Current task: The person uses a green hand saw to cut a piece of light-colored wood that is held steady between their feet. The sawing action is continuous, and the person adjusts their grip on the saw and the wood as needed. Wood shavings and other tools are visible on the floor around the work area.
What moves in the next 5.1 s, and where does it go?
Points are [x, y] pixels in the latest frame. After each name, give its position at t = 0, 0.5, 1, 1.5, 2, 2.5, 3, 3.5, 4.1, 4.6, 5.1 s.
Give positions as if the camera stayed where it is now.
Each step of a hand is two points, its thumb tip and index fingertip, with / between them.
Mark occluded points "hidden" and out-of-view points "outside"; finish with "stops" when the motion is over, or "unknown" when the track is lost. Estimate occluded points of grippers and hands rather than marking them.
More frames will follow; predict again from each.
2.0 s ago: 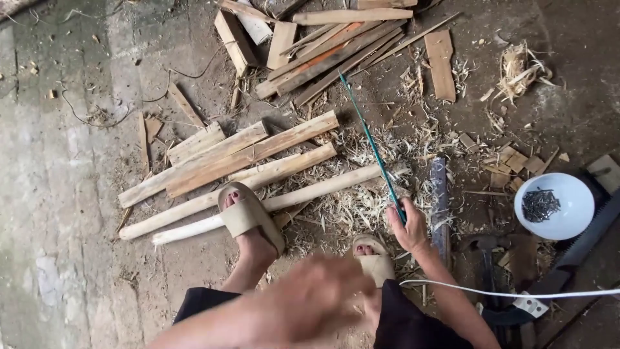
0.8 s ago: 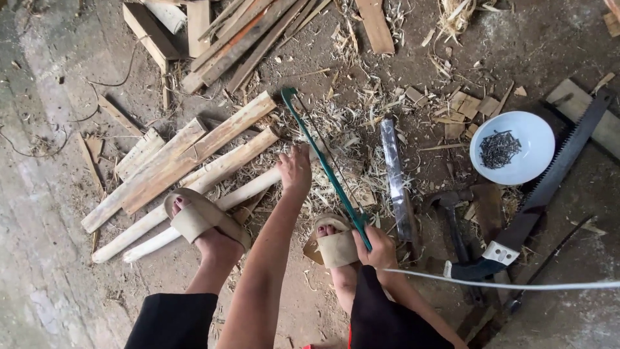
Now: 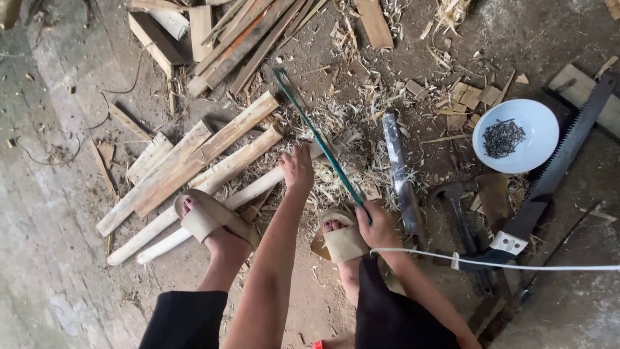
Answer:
green hacksaw: [323, 145] [326, 144] [331, 154] [331, 160] [333, 157] [334, 161] [335, 157] [335, 160] [330, 149] [329, 146] [309, 134]
right hand: [356, 208]/[358, 212] [354, 206]/[355, 213] [362, 216]/[362, 223] [363, 220]/[364, 226] [364, 220]/[365, 228] [362, 219]/[365, 227] [364, 218]/[367, 226] [364, 223]/[365, 224] [357, 208]/[357, 217] [355, 206]/[358, 210] [347, 183]/[357, 185]

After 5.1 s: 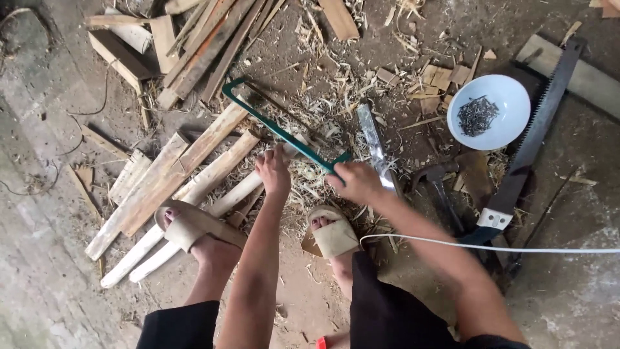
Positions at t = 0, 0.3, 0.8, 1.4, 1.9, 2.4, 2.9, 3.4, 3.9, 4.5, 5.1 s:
green hacksaw: [282, 134] [310, 126] [313, 144] [296, 143] [296, 134] [291, 135] [286, 125] [278, 125] [280, 125] [303, 152] [305, 152]
left hand: [286, 166]/[279, 148] [286, 165]/[280, 150] [291, 170]/[285, 161] [291, 166]/[283, 153] [292, 167]/[285, 160] stops
right hand: [327, 179]/[337, 179] [349, 177]/[354, 187] [354, 204]/[357, 210] [335, 204]/[342, 208] [336, 194]/[341, 197] [329, 194]/[335, 201] [324, 182]/[330, 191] [318, 182]/[326, 186] [320, 183]/[325, 187] [342, 209]/[347, 217] [341, 210]/[348, 216]

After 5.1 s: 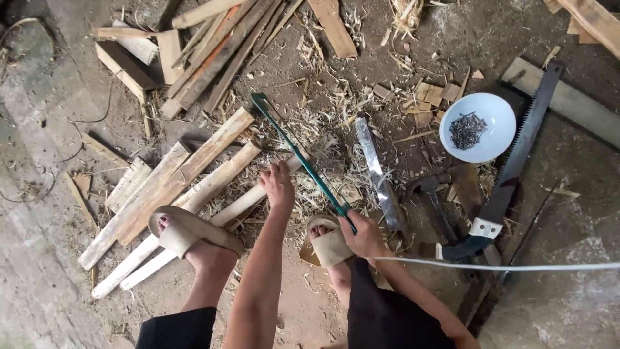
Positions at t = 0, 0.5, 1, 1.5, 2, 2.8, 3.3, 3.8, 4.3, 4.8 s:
green hacksaw: [305, 163] [302, 159] [302, 158] [298, 153] [284, 142] [317, 182] [297, 156] [299, 160] [303, 165] [303, 166]
right hand: [339, 220]/[346, 226] [338, 211]/[343, 221] [339, 212]/[342, 221] [329, 211]/[338, 217] [318, 197]/[325, 201] [350, 237]/[359, 249] [332, 213]/[336, 221] [332, 217]/[338, 225] [341, 220]/[346, 230] [341, 221]/[347, 230]

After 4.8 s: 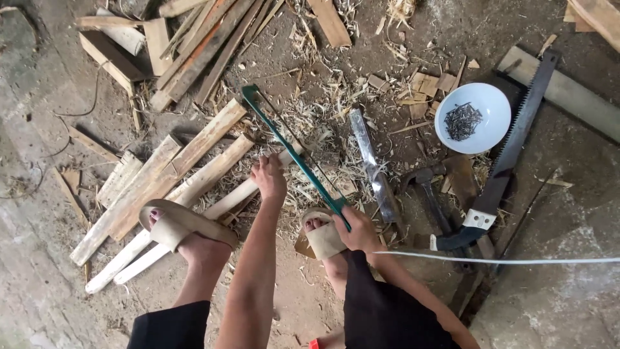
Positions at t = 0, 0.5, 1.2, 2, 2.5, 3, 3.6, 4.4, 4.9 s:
green hacksaw: [295, 158] [300, 161] [279, 138] [300, 160] [297, 157] [294, 158] [303, 169] [291, 151] [292, 153]
right hand: [334, 214]/[341, 223] [340, 218]/[343, 225] [316, 195]/[323, 202] [338, 216]/[343, 226] [335, 213]/[342, 223] [332, 213]/[338, 221] [336, 227]/[345, 229] [324, 209]/[327, 214] [328, 211]/[335, 220]

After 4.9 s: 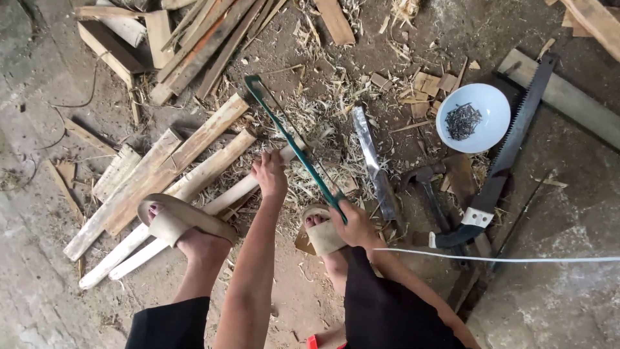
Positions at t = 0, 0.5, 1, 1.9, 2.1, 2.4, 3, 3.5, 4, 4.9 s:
green hacksaw: [295, 149] [300, 154] [299, 147] [292, 141] [297, 145] [296, 142] [299, 147] [296, 136] [303, 148] [276, 130]
right hand: [331, 207]/[337, 216] [337, 209]/[343, 221] [334, 204]/[337, 210] [325, 201]/[331, 211] [324, 206]/[333, 212] [326, 201]/[332, 210] [328, 205]/[331, 213] [322, 197]/[329, 202] [333, 207]/[338, 217] [314, 187]/[323, 190]

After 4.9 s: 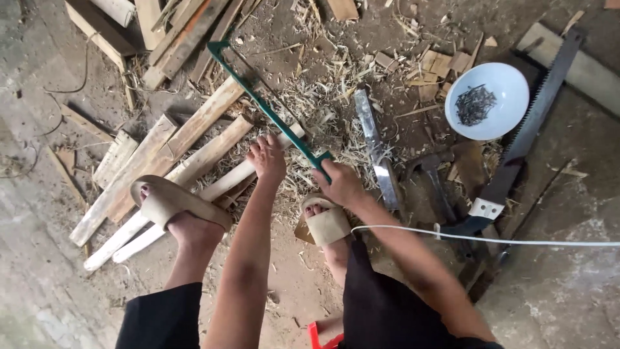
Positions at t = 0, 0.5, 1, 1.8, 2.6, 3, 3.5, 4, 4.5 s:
green hacksaw: [269, 112] [318, 99] [341, 113] [298, 132] [305, 129] [292, 125] [291, 120] [290, 113] [281, 107]
left hand: [282, 155]/[270, 141] [278, 154]/[270, 138] [292, 148]/[281, 135] [286, 146]/[282, 134] [282, 145]/[272, 133] stops
right hand: [311, 173]/[321, 177] [353, 156]/[354, 170] [370, 181]/[368, 201] [346, 196]/[350, 205] [349, 194]/[352, 200] [333, 186]/[340, 195] [338, 178]/[343, 189] [335, 170]/[336, 176] [319, 169]/[324, 178]

